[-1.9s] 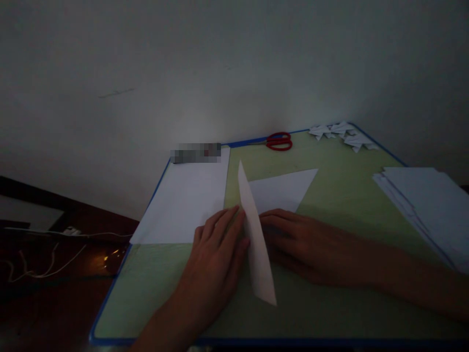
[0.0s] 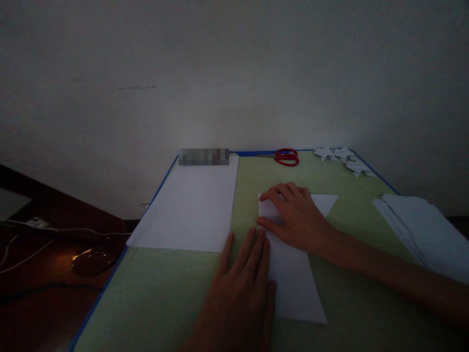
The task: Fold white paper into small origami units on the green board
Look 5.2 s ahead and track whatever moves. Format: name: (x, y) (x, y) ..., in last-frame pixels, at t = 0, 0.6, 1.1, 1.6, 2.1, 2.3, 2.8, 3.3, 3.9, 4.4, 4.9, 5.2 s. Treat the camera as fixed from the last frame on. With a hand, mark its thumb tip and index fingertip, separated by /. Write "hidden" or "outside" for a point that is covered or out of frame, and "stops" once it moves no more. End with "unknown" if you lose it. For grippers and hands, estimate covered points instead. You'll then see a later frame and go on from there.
folded white paper sheet: (288, 254) (287, 247) (290, 249) (287, 247) (288, 247) (287, 249) (289, 248) (288, 250) (279, 237) (280, 231) (286, 225) (274, 220)
left hand: (272, 285)/(276, 245) (273, 285)/(275, 243) (257, 242)/(266, 226) (262, 241)/(267, 237) (264, 270)/(275, 271) (266, 283)/(274, 283) (267, 318)/(280, 310) outside (286, 306)/(265, 260) (277, 281)/(262, 246) (261, 256)/(251, 237) (237, 232)/(226, 218)
right hand: (259, 218)/(260, 201) (259, 187)/(260, 174) (261, 210)/(259, 208) (261, 209)/(260, 206) (261, 209)/(260, 206) (262, 209)/(261, 207) (261, 209)/(260, 207) (261, 208)/(259, 208) (300, 210)/(285, 192) (305, 214)/(293, 193) (311, 213)/(301, 188) (309, 219)/(297, 200)

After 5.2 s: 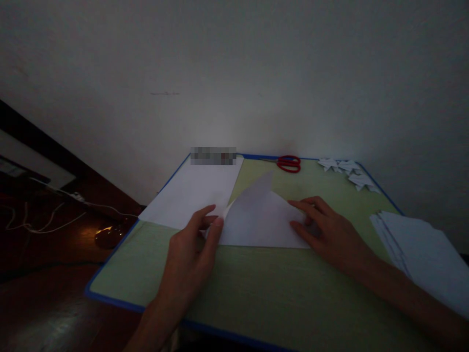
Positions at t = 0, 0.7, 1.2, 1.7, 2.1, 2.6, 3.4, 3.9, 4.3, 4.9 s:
folded white paper sheet: (260, 217) (263, 227) (280, 241) (297, 270) outside hidden hidden hidden hidden hidden
left hand: (222, 219)/(218, 208) (206, 221)/(220, 222) (230, 260)/(246, 246) (240, 255)/(244, 229) outside unknown
right hand: (295, 223)/(287, 203) (294, 225)/(287, 217) (297, 209)/(285, 198) (258, 247)/(259, 235) outside unknown

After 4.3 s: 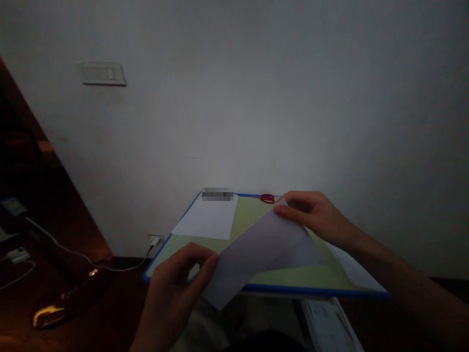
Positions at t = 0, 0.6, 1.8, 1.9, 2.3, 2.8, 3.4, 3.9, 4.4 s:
folded white paper sheet: (265, 246) (268, 263) (293, 226) (299, 214) (298, 220) (265, 241) (268, 239) (267, 238) (265, 248)
left hand: (214, 261)/(214, 267) (248, 237)/(251, 241) (232, 269)/(234, 279) (229, 270)/(230, 281) (218, 249)/(225, 246) (248, 279)/(251, 269) (258, 281)/(255, 271) stops
right hand: (275, 209)/(271, 215) (256, 236)/(259, 242) (293, 195)/(292, 197) (301, 183)/(301, 187) (295, 176)/(297, 182) (254, 218)/(256, 217) (249, 253)/(249, 255) (251, 252)/(253, 257) (254, 242)/(254, 245)

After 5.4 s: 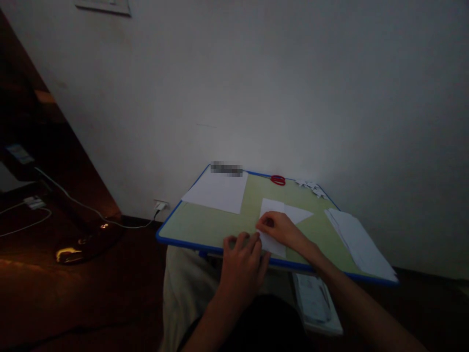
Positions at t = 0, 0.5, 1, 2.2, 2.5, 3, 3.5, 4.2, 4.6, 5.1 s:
left hand: (267, 253)/(264, 243) (266, 252)/(265, 243) (266, 252)/(265, 243) (265, 251)/(264, 242) (266, 251)/(265, 243) (265, 252)/(265, 242) (265, 252)/(264, 240) (265, 252)/(265, 242) (266, 252)/(265, 242) (270, 237)/(265, 231)
right hand: (258, 226)/(259, 227) (261, 219)/(262, 223) (264, 210)/(264, 214) (263, 207)/(263, 209) (264, 203)/(265, 204) (267, 197)/(268, 198) (263, 214)/(263, 217) (263, 205)/(263, 207) (265, 198)/(265, 199) (264, 192)/(264, 193)

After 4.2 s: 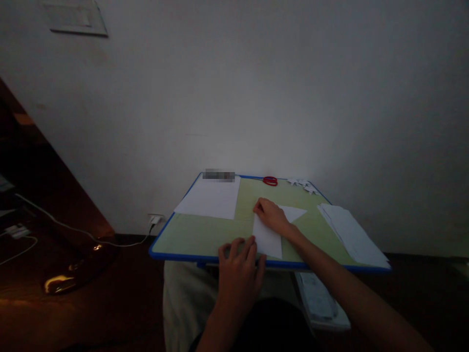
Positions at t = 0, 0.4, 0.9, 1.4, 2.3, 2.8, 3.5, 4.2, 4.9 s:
folded white paper sheet: (270, 229) (270, 227) (270, 221) (267, 221) (266, 221) (267, 221) stops
left hand: (261, 255)/(260, 245) (262, 255)/(260, 246) (265, 240)/(260, 234) (255, 201)/(256, 204) (253, 210)/(253, 217) (253, 218)/(252, 226) (252, 232)/(251, 240) (255, 239)/(255, 246) (267, 233)/(264, 223)
right hand: (257, 208)/(257, 210) (259, 201)/(258, 202) (257, 195)/(257, 196) (258, 193)/(258, 194) (257, 193)/(257, 195) (258, 193)/(257, 195) (258, 193)/(257, 195) (257, 194)/(257, 195) (258, 202)/(256, 204)

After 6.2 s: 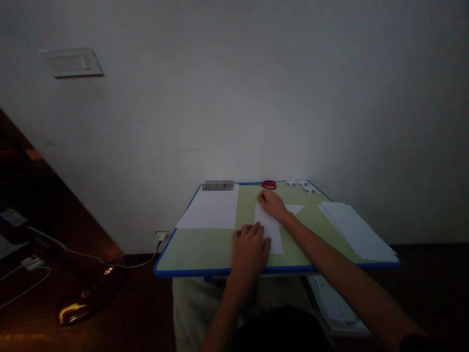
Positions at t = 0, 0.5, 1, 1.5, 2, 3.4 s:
folded white paper sheet: (271, 223) (269, 225) (267, 222) (267, 221) (271, 231) (257, 208)
left hand: (268, 240)/(265, 230) (262, 236)/(260, 226) (266, 240)/(259, 226) (261, 230)/(245, 213) (257, 225)/(244, 213) (244, 199)/(246, 196)
right hand: (260, 197)/(259, 199) (255, 205)/(256, 203) (257, 198)/(257, 197) (258, 191)/(251, 190) (245, 201)/(238, 201) (264, 198)/(260, 187)

